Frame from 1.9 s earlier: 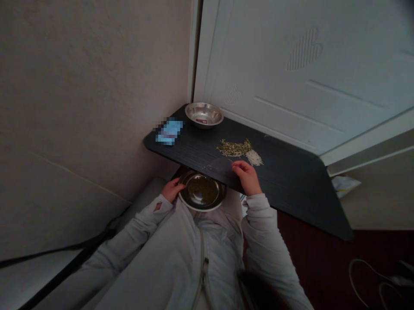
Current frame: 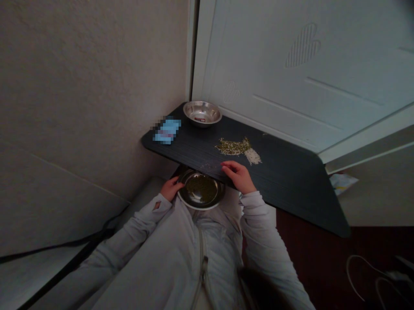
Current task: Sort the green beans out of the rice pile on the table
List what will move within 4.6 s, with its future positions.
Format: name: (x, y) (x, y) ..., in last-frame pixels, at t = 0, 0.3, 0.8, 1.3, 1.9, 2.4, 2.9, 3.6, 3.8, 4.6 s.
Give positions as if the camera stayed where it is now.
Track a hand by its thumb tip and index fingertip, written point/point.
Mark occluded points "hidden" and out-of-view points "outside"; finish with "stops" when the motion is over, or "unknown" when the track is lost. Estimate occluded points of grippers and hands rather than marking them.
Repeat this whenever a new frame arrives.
clear plastic semicircular scraper: (213, 168) (223, 163) (224, 165) (221, 167) (223, 165) (222, 164) (220, 164) (218, 166) stops
right hand: (225, 169)/(221, 166) (235, 164)/(232, 162) (237, 165)/(233, 164) (232, 168)/(230, 167) (234, 165)/(233, 166) (235, 165)/(233, 164) (232, 166)/(230, 165) (230, 168)/(227, 166) stops

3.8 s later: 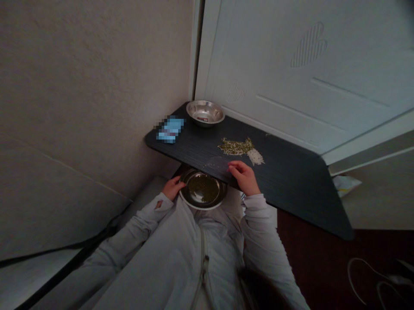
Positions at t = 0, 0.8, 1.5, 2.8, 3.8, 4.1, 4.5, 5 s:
clear plastic semicircular scraper: (219, 164) (219, 165) (216, 166) (214, 164) (255, 150) (240, 140) (232, 144) (232, 144)
right hand: (230, 168)/(228, 165) (231, 168)/(229, 166) (227, 169)/(223, 165) (225, 167)/(224, 167) (263, 154)/(263, 157) (248, 146)/(247, 147) (240, 149)/(238, 149) (242, 150)/(241, 147)

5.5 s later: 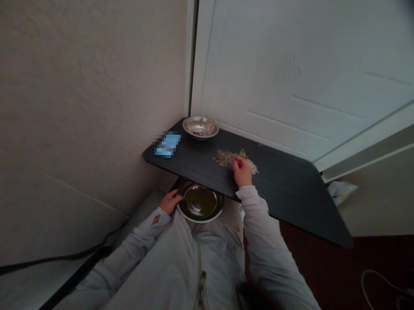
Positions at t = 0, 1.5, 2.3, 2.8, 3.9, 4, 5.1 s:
clear plastic semicircular scraper: (225, 158) (219, 163) (215, 165) (215, 165) (216, 165) (215, 165) (213, 172)
right hand: (235, 162)/(234, 159) (229, 167)/(227, 164) (228, 170)/(225, 167) (227, 171)/(224, 167) (228, 170)/(226, 167) (227, 170)/(225, 167) (223, 173)/(220, 170)

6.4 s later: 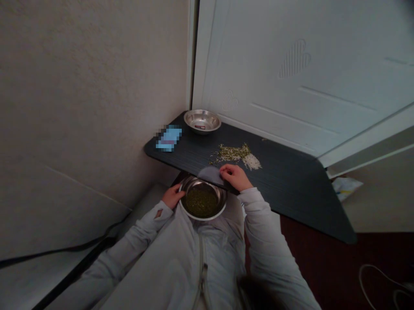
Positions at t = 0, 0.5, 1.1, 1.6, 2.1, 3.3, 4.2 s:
clear plastic semicircular scraper: (210, 174) (214, 166) (220, 159) (218, 161) (216, 163) stops
right hand: (222, 174)/(220, 174) (225, 169)/(225, 170) (230, 165)/(230, 162) (229, 167)/(228, 163) (228, 168)/(226, 165) stops

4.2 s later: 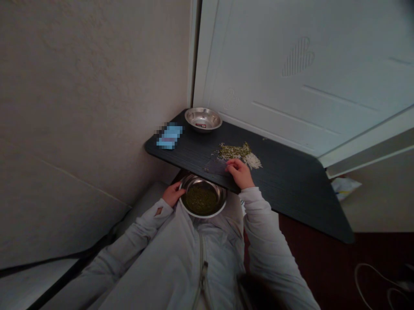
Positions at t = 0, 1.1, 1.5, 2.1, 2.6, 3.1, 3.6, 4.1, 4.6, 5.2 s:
clear plastic semicircular scraper: (217, 164) (217, 166) (215, 171) (211, 173) (209, 172) (216, 169) (220, 167) (216, 166) (221, 169) (220, 167)
right hand: (229, 168)/(227, 165) (229, 169)/(227, 166) (226, 171)/(224, 170) (222, 172)/(221, 173) (221, 173)/(222, 174) (225, 171)/(228, 173) (230, 170)/(231, 172) (226, 168)/(227, 170) (231, 169)/(232, 171) (229, 169)/(232, 171)

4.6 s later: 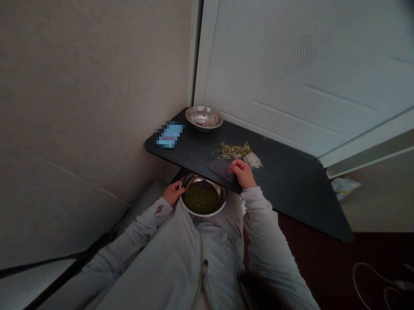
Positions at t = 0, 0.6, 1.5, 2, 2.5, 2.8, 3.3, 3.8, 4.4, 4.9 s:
clear plastic semicircular scraper: (221, 168) (220, 166) (212, 167) (210, 169) (209, 170) (209, 171) (210, 170) (218, 161) (226, 158) (215, 164)
right hand: (231, 168)/(232, 170) (230, 168)/(232, 170) (223, 167)/(222, 168) (221, 169)/(221, 169) (220, 171)/(221, 171) (220, 172)/(221, 172) (221, 170)/(222, 172) (228, 164)/(229, 166) (234, 160)/(235, 161) (226, 167)/(226, 168)

